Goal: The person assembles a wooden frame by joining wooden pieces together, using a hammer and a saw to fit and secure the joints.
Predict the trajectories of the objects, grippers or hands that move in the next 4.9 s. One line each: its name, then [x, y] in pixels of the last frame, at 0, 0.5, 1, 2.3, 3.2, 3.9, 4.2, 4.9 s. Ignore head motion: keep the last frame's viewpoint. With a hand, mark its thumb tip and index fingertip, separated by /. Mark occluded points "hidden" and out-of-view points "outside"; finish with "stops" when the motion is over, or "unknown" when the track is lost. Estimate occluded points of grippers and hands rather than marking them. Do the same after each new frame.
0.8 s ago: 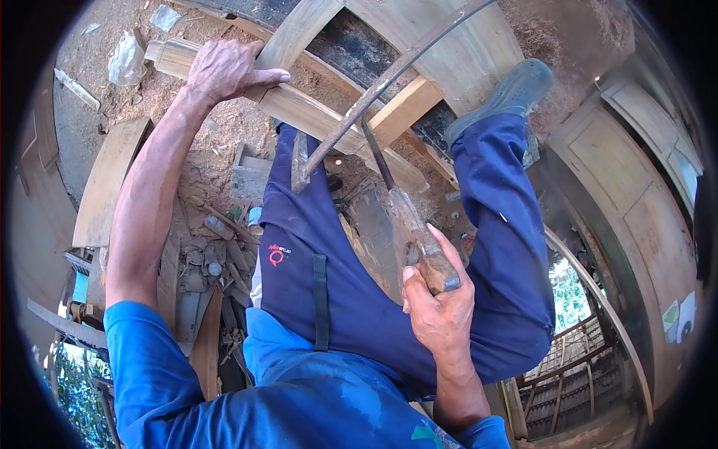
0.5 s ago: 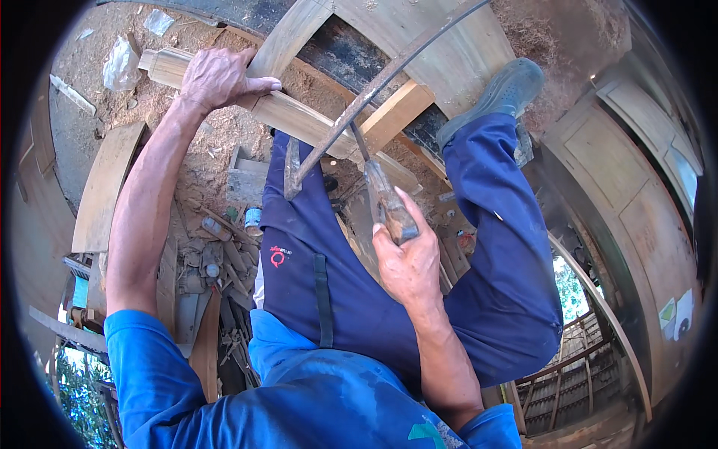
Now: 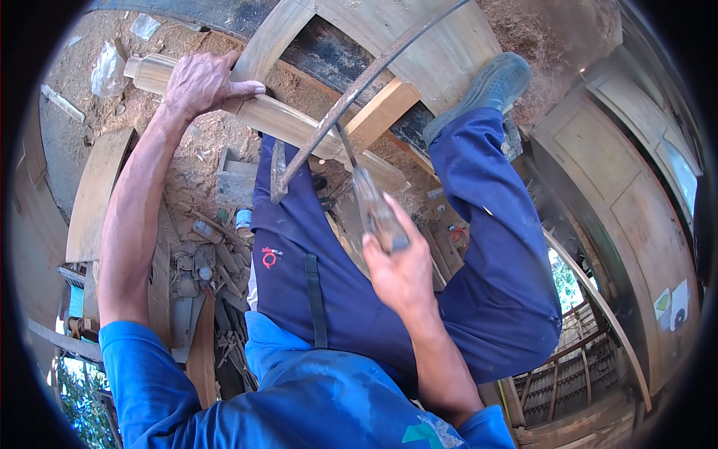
hand saw with wooden handle: [365, 185] [367, 186] [356, 163] [354, 167] [413, 235] [405, 222] [407, 228] [389, 210]
left hand: [261, 86]/[231, 57] [260, 88]/[230, 61] [260, 88]/[228, 61] [260, 88]/[231, 55] [379, 22]/outside [410, 22]/[378, 26] stops
right hand: [370, 232]/[385, 195] [366, 230]/[384, 189] [355, 207]/[375, 169] [354, 205]/[369, 168] [408, 270]/[407, 278] [396, 244]/[398, 251] [397, 253]/[400, 259] [388, 228]/[388, 234]

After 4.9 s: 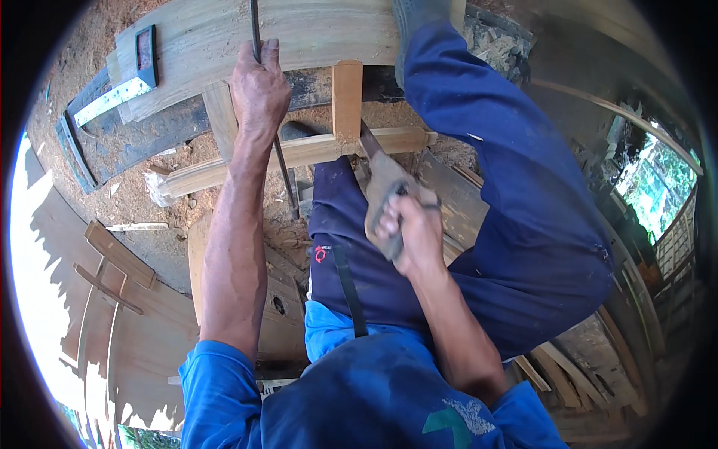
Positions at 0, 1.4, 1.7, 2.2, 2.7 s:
hand saw with wooden handle: [385, 177] [382, 179] [380, 172] [392, 193] [618, 69]
left hand: [274, 40]/[268, 53] [271, 41]/[264, 53] [272, 37]/[266, 51] [274, 36]/[269, 49] [304, 66]/[255, 31]
right hand: [394, 194]/[395, 199] [389, 193]/[395, 198] [392, 189]/[398, 193] [410, 228]/[415, 218] [592, 124]/[610, 84]

